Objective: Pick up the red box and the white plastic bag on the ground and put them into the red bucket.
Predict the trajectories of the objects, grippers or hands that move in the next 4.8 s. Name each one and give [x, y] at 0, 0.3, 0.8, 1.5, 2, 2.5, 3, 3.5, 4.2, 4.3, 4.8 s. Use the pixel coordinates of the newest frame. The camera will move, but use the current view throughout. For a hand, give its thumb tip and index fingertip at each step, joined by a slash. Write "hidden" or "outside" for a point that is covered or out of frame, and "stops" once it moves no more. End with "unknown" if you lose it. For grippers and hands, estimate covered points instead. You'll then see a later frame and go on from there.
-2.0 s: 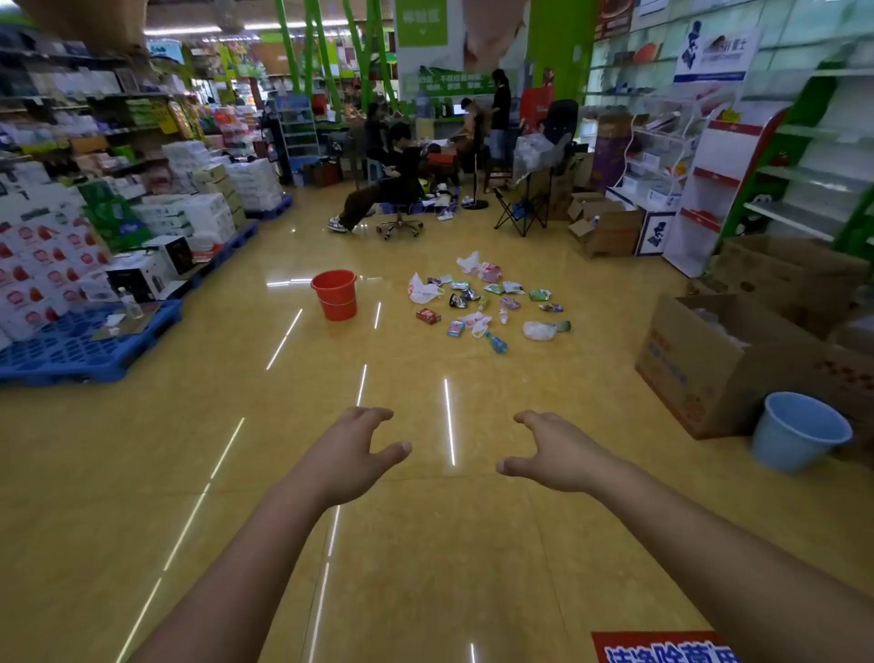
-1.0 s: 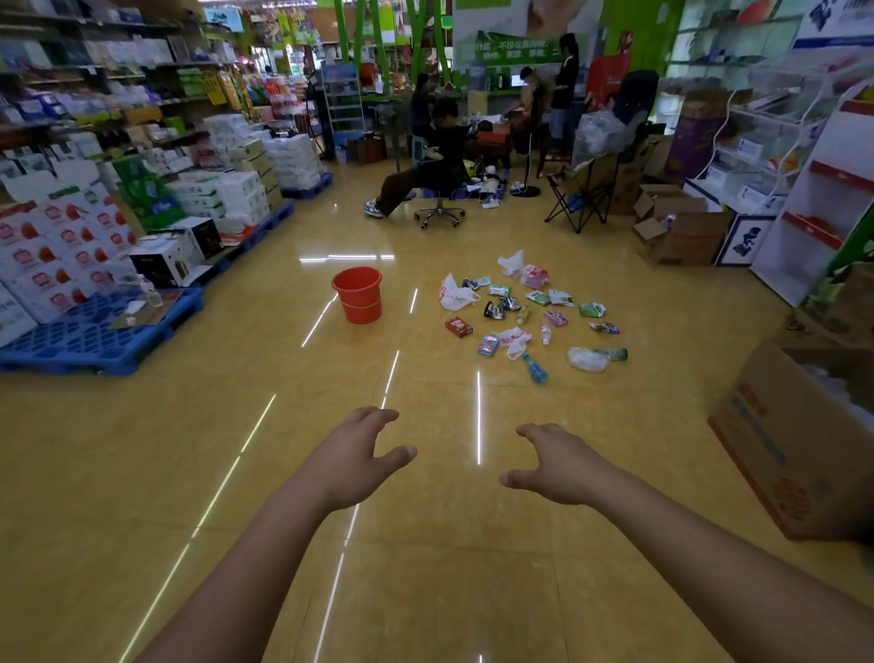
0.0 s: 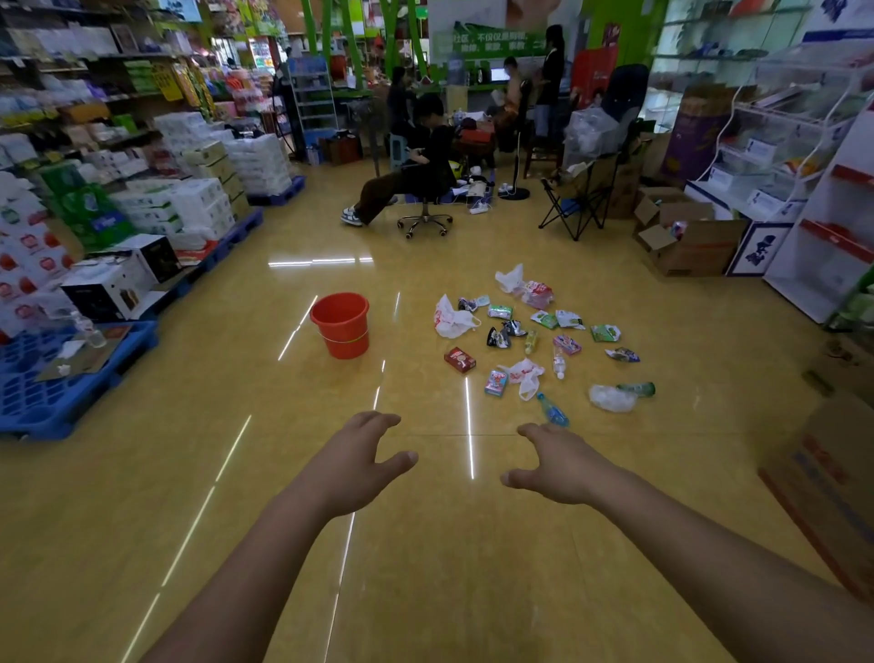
left hand: [415, 450]/[400, 411] [412, 411]/[399, 380] [425, 322]/[413, 307] [422, 276]/[411, 268] [399, 254]/[393, 250] [403, 239]/[400, 236] [415, 227]/[412, 224] [422, 224]/[420, 224] [406, 222]/[409, 223] [407, 227]/[410, 227] [424, 260]/[425, 263]
right hand: [498, 476]/[519, 425] [484, 432]/[503, 391] [480, 346]/[494, 323] [474, 298]/[484, 283] [454, 276]/[467, 268] [446, 263]/[459, 258] [447, 248]/[457, 246] [448, 244]/[458, 244] [435, 241]/[448, 242] [434, 245]/[447, 246] [442, 278]/[453, 280]

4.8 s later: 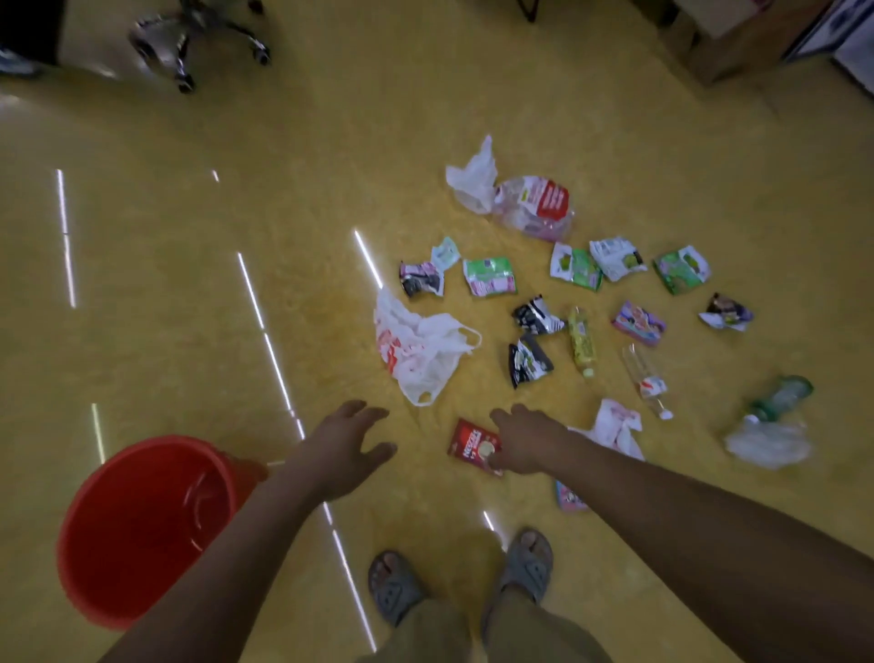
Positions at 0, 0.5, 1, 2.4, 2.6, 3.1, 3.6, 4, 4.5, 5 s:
red Nescafe box: [477, 446] [477, 446] [477, 446] [467, 433] [458, 422] [433, 424] [304, 432] [154, 493] [155, 521] [198, 503]
large white plastic bag with red print: [419, 349] [419, 349] [419, 349] [416, 369] [408, 376] [360, 427] [250, 455] [124, 528] [191, 550] [190, 536]
left hand: [400, 449]/[386, 412] [438, 439]/[434, 410] [434, 425]/[438, 398] [397, 402]/[401, 396] [388, 403]/[388, 397] [346, 431]/[354, 424] [212, 489]/[200, 479] [94, 586]/[83, 569] [194, 575]/[185, 566] [230, 551]/[225, 556]
right hand: [481, 464]/[494, 418] [480, 449]/[485, 417] [459, 444]/[459, 414] [452, 447]/[439, 401] [443, 437]/[430, 390] [409, 445]/[397, 390] [282, 459]/[258, 391] [134, 529]/[98, 453] [161, 550]/[103, 510] [212, 527]/[172, 505]

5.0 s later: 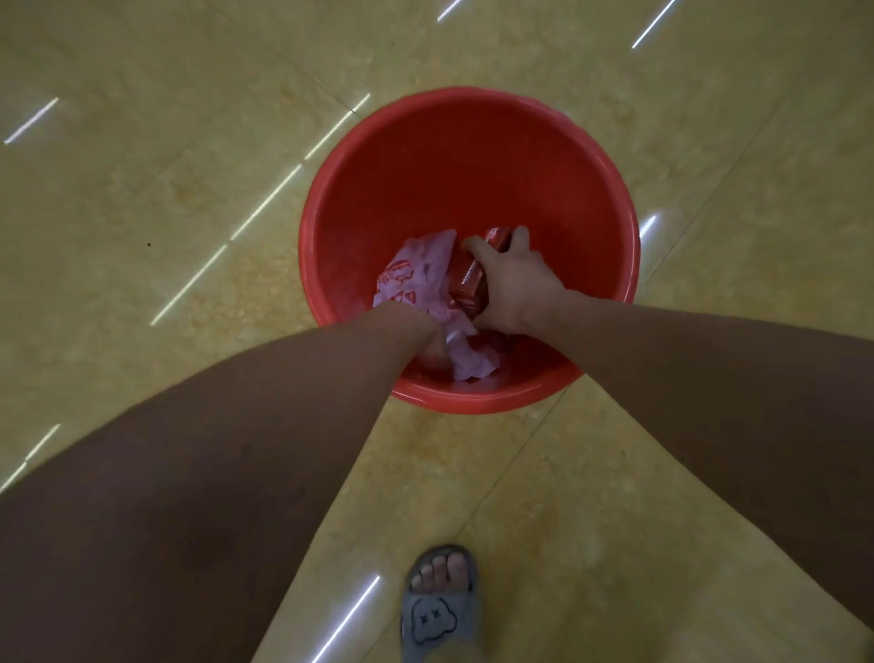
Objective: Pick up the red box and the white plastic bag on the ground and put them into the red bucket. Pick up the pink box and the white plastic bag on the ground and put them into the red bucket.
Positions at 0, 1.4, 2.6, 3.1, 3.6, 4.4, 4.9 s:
left hand: [450, 374]/[427, 361] [869, 349]/[827, 253] outside outside outside outside outside
right hand: [470, 325]/[470, 244] [872, 371]/[869, 285] outside outside outside outside outside

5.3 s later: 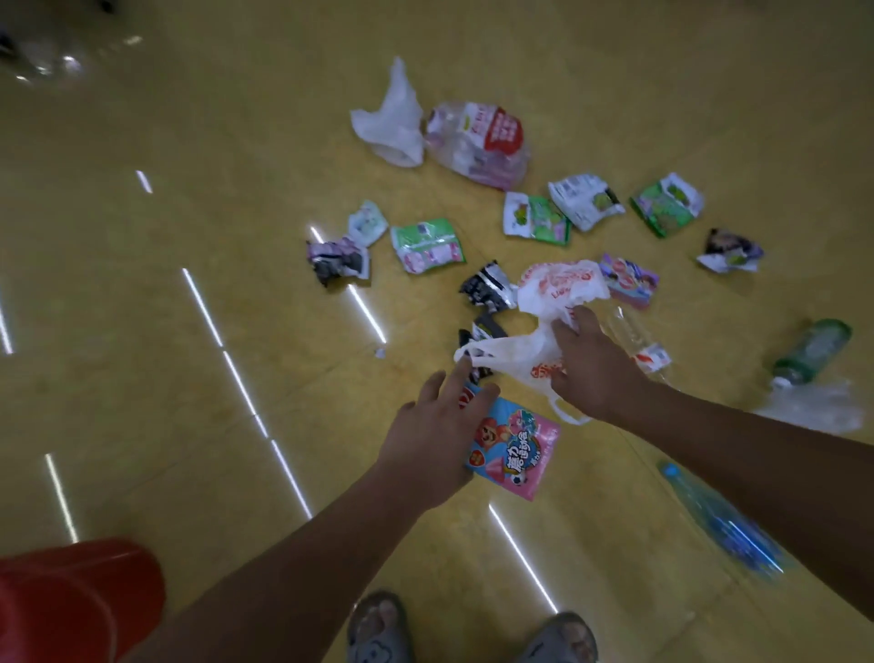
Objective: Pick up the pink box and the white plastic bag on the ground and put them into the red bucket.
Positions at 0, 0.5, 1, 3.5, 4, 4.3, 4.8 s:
pink and blue snack box: [509, 443] [226, 480] outside [67, 659] outside outside outside
small white plastic bag with red print: [549, 321] [337, 301] [88, 356] [77, 595] outside outside outside
left hand: [477, 465]/[495, 379] [228, 521]/[196, 395] [32, 618]/outside outside outside outside outside
right hand: [553, 375]/[555, 322] [325, 363]/[323, 289] [94, 420]/[55, 354] [54, 648]/[68, 628] outside outside outside

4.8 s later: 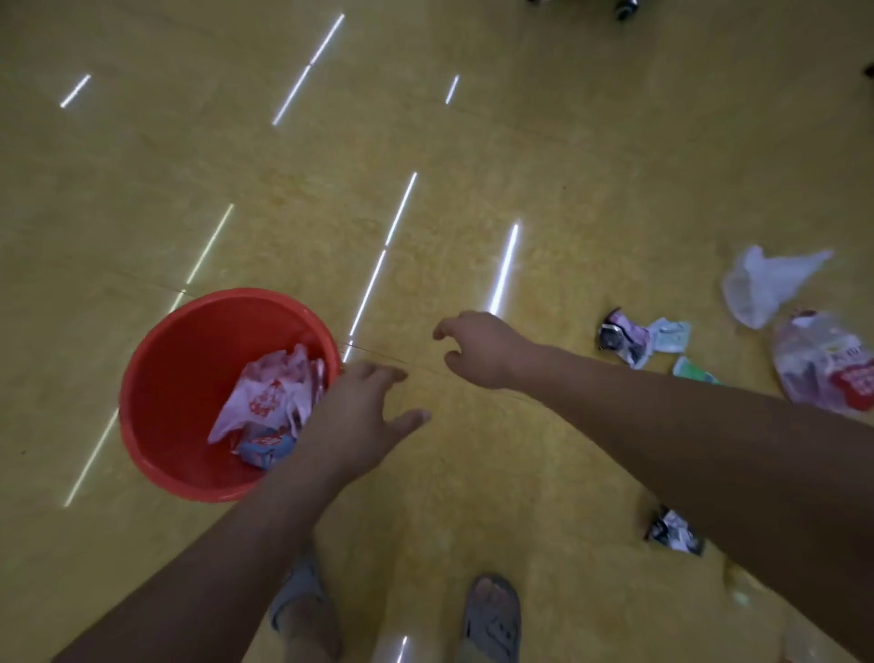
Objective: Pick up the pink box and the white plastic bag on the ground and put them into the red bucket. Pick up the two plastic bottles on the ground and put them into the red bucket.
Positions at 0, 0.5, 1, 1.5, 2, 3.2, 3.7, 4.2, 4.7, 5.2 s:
left hand: [429, 414]/[405, 372] [626, 402]/[596, 337] [745, 465]/[737, 389] outside outside outside outside outside outside outside
right hand: [446, 353]/[434, 330] [646, 375]/[633, 341] [797, 458]/[795, 416] outside outside outside outside outside outside outside

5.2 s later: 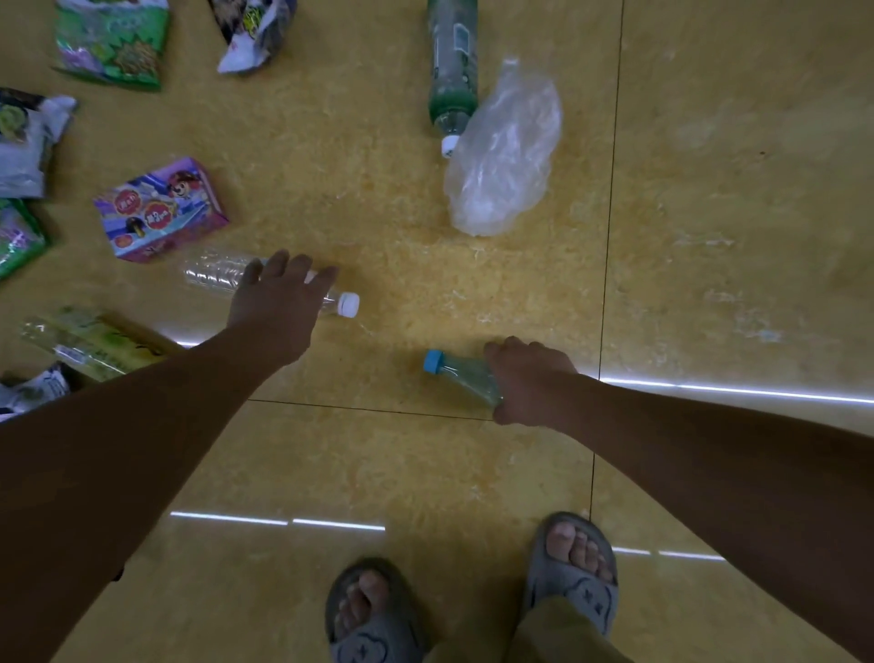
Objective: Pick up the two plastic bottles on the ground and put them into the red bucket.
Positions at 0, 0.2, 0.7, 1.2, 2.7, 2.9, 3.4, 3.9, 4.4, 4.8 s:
clear plastic bottle with white cap: [270, 284] [269, 301] [303, 323] hidden hidden hidden hidden hidden hidden hidden
blue plastic bottle with blue cap: [489, 383] [493, 383] [489, 352] outside hidden hidden hidden hidden hidden hidden
left hand: [301, 318]/[329, 265] [303, 329]/[322, 294] [310, 362]/[299, 255] unknown
right hand: [494, 414]/[490, 351] [488, 408]/[488, 343] [486, 393]/[494, 295] unknown

